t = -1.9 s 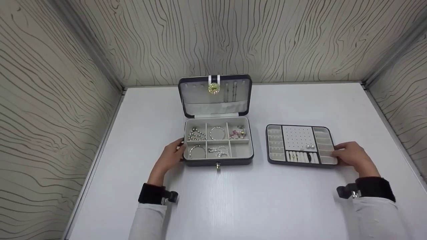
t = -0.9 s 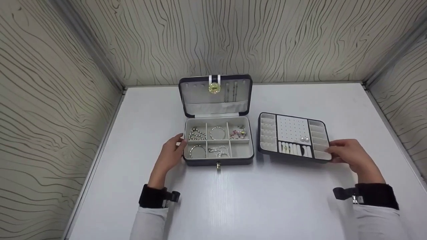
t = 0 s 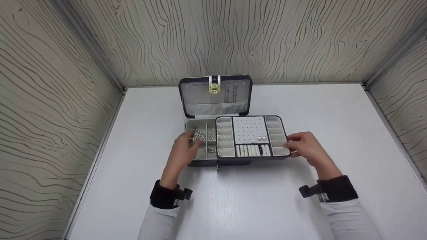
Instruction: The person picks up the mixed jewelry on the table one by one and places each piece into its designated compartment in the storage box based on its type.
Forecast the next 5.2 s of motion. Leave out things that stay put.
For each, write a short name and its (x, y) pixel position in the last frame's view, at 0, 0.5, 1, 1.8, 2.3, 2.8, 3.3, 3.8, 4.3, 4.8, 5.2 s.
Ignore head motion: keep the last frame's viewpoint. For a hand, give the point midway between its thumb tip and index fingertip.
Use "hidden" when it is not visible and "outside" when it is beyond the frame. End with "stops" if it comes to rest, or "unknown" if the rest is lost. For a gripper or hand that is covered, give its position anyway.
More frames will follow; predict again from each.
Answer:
gray compartmented jewelry tray: (252, 138) (237, 139) (225, 137) (219, 137) stops
left hand: (204, 141) (209, 143) (197, 141) (193, 143) (193, 146) stops
right hand: (289, 148) (275, 147) (261, 148) (254, 148) (254, 148) (255, 147) (256, 148) (254, 149) (256, 146) (260, 110) (254, 92)

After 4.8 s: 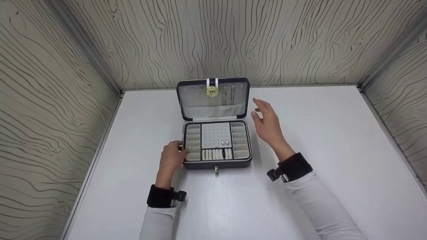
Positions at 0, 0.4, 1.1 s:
right hand: (257, 112) (252, 95) unknown

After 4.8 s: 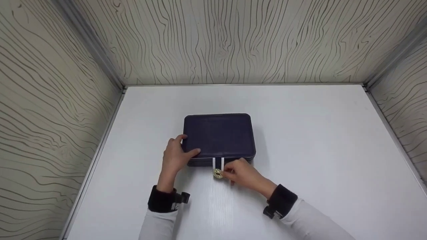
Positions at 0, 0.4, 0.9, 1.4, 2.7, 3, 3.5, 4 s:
right hand: (227, 182) (227, 179) (227, 178) (226, 172) (232, 175) (241, 166) (253, 147) unknown

